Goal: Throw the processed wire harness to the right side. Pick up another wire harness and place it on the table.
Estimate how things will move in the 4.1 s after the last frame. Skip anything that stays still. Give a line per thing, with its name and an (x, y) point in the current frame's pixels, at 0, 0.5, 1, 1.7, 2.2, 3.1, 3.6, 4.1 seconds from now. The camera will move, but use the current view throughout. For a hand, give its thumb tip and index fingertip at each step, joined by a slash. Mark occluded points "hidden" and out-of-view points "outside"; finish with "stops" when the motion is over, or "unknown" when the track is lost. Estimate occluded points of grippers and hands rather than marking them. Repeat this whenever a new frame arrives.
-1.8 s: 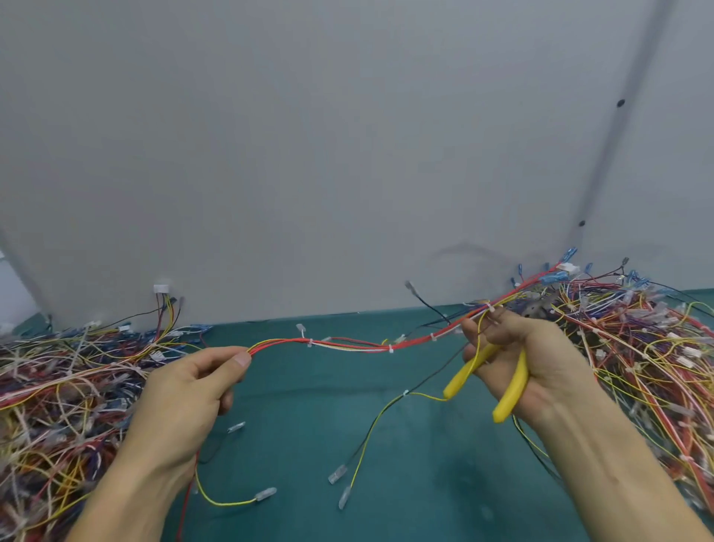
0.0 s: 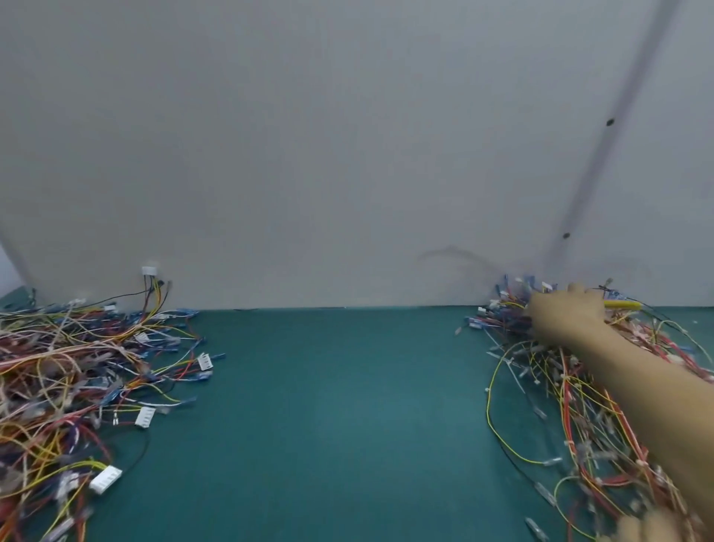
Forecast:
yellow-handled cutting pliers: hidden hidden hidden (354, 433) (350, 437) (349, 435) (377, 408) (414, 363)
multicolored wire harness: hidden hidden hidden hidden outside (113, 251) (174, 258) (198, 347)

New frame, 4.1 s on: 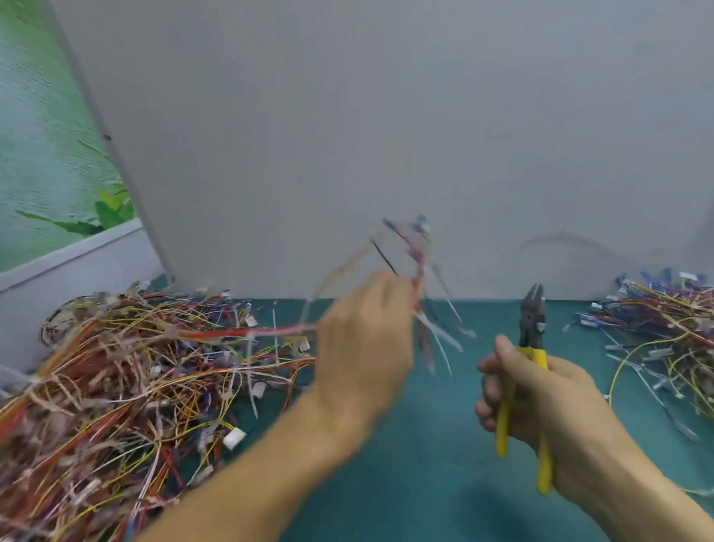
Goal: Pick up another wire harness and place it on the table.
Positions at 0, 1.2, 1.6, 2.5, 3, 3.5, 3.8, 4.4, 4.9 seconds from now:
yellow-handled cutting pliers: (531, 358) (667, 337) (653, 346) (612, 354) (556, 399) (526, 389) (516, 403) (583, 382) (585, 369)
multicolored wire harness: (312, 327) (462, 406) (463, 413) (442, 407) (424, 508) (430, 508) (422, 529) (418, 377) (421, 415)
left hand: (398, 293)/(398, 307) (284, 361)/(293, 359) (195, 324)/(198, 325) (292, 319)/(306, 323) (254, 345)/(260, 340) (338, 417)/(333, 421) (349, 410)/(346, 389) (303, 346)/(290, 329) (326, 349)/(321, 313)
right hand: (490, 344)/(477, 375) (622, 335)/(643, 346) (597, 339)/(618, 366) (561, 371)/(584, 394) (512, 415)/(562, 427) (499, 393)/(526, 421) (483, 413)/(507, 442) (532, 353)/(539, 362) (526, 353)/(540, 362)

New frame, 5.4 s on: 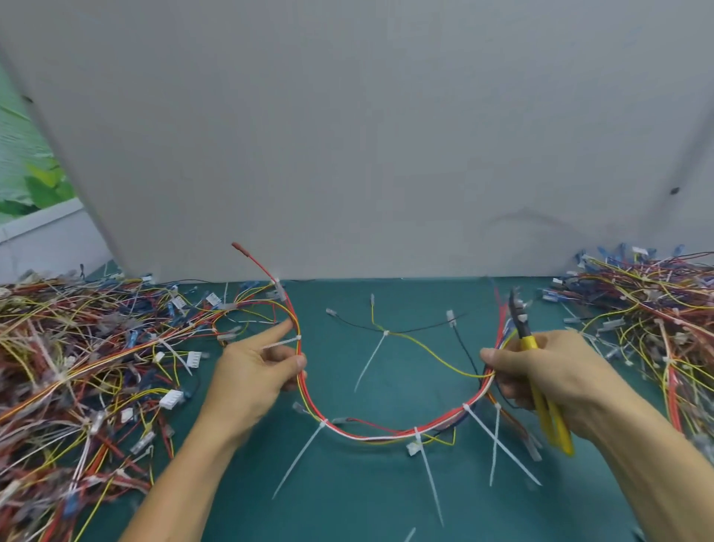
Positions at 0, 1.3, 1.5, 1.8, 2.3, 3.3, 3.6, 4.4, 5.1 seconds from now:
yellow-handled cutting pliers: (531, 349) (501, 435) (529, 400) (538, 350) (477, 365) (511, 347) (511, 396) (515, 400) (551, 369)
multicolored wire harness: (390, 436) (386, 493) (389, 495) (389, 495) (394, 497) (390, 493) (397, 465) (386, 444) (383, 460)
left hand: (303, 361)/(293, 315) (275, 443)/(238, 431) (293, 381)/(265, 372) (360, 364)/(387, 346) (394, 365)/(397, 376) (400, 363)/(402, 364) (378, 351)/(372, 334) (333, 444)/(352, 452) (503, 434)/(515, 413)
right hand: (477, 355)/(495, 367) (501, 495)/(514, 463) (511, 442)/(518, 421) (489, 348)/(517, 361) (468, 391)/(468, 366) (499, 366)/(497, 343) (522, 435)/(511, 399) (515, 435)/(528, 415) (519, 382)/(539, 379)

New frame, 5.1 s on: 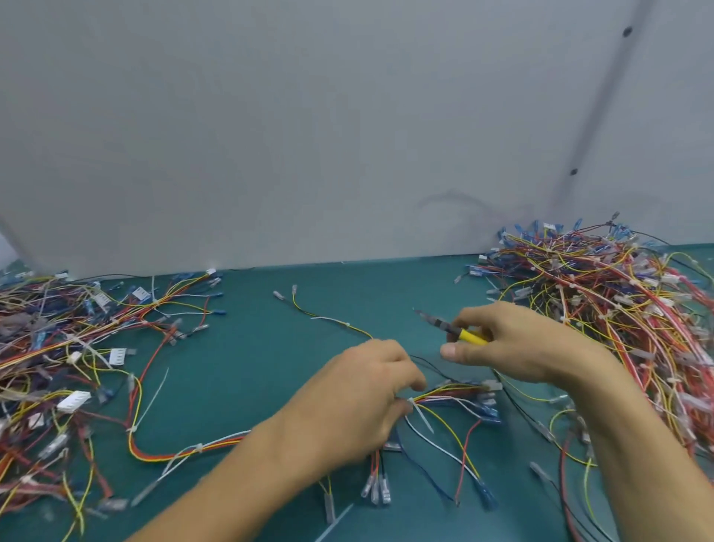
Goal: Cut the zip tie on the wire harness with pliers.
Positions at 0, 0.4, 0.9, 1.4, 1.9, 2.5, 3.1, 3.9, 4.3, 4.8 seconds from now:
yellow-handled cutting pliers: (462, 333) (454, 382) (460, 397) (458, 398) (456, 399) (456, 401) (424, 380) (377, 328) (377, 337) (388, 323)
white zip tie tails: hidden hidden hidden hidden hidden (400, 367) (307, 336) (328, 311) (320, 309) (338, 306)
left hand: (417, 394)/(428, 374) (412, 389)/(410, 391) (411, 384)/(409, 393) (400, 378)/(405, 390) (404, 379)/(410, 390) (406, 372)/(403, 387) (308, 315)/(318, 317) (346, 317)/(349, 314) (328, 318)/(340, 307) (340, 315)/(339, 330)
right hand: (434, 346)/(454, 343) (464, 403)/(445, 360) (467, 410)/(446, 385) (474, 411)/(447, 390) (473, 408)/(446, 392) (469, 409)/(451, 389) (412, 399)/(414, 364) (382, 327)/(387, 317) (380, 339)/(386, 332) (392, 330)/(401, 320)

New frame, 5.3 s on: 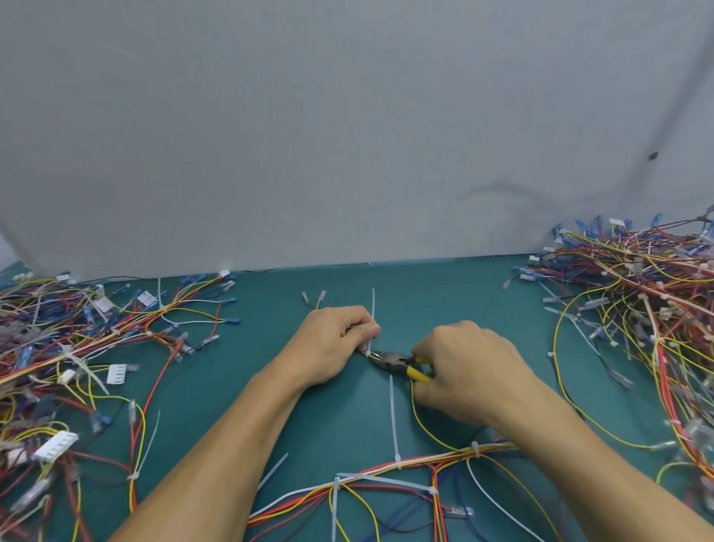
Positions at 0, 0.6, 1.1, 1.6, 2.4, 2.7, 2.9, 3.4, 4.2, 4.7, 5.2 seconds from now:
yellow-handled cutting pliers: (409, 367) (406, 366) (405, 366) (405, 366) (403, 366) (416, 349) (440, 331) (505, 465) (503, 527) (501, 528) (495, 527)
multicolored wire harness: (340, 481) (340, 482) (339, 481) (339, 481) (338, 482) (349, 488) (349, 488) (349, 488) (344, 499) (342, 493) (337, 487)
white zip tie tails: (373, 316) (369, 318) (369, 318) (370, 318) (369, 317) (332, 292) (316, 290) hidden hidden (398, 458) (399, 456)
left hand: (373, 325)/(369, 343) (370, 326)/(365, 343) (370, 326)/(368, 343) (371, 326)/(370, 343) (369, 326)/(365, 343) (335, 298)/(345, 310) (319, 291)/(338, 289) (413, 457)/(417, 443) (438, 481)/(445, 478) (435, 478)/(453, 470) (435, 468)/(444, 472)
right hand: (412, 369)/(425, 362) (408, 375)/(427, 373) (408, 377)/(428, 378) (410, 376)/(424, 374) (413, 372)/(428, 374) (418, 358)/(435, 355) (439, 345)/(452, 336) (511, 482)/(519, 450) (498, 526)/(525, 514) outside outside

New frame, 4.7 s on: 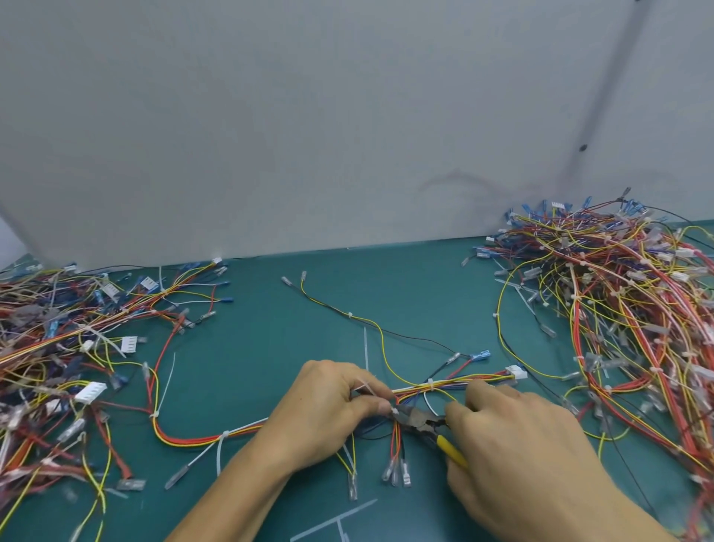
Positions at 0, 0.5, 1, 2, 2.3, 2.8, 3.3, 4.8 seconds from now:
yellow-handled cutting pliers: (436, 431) (431, 430) (438, 428) (418, 378) (419, 379) (415, 380) (414, 383) (384, 389)
multicolored wire harness: (318, 416) (315, 415) (332, 408) (332, 408) (331, 407) (331, 407) (331, 407) (313, 410)
white zip tie tails: (361, 389) (363, 389) (364, 379) (339, 352) (335, 350) (334, 350) (334, 351) (306, 362)
left hand: (391, 404)/(402, 393) (391, 396)/(397, 398) (380, 371)/(376, 398) (368, 359)/(368, 368) (367, 358)/(366, 366) (367, 358)/(366, 366) (366, 361)/(364, 370) (324, 384)/(314, 396)
right hand: (480, 519)/(490, 474) (486, 503)/(477, 468) (471, 486)/(475, 449) (412, 384)/(434, 366) (413, 388)/(434, 366) (411, 389)/(424, 370) (421, 391)/(442, 375) (381, 401)/(387, 373)

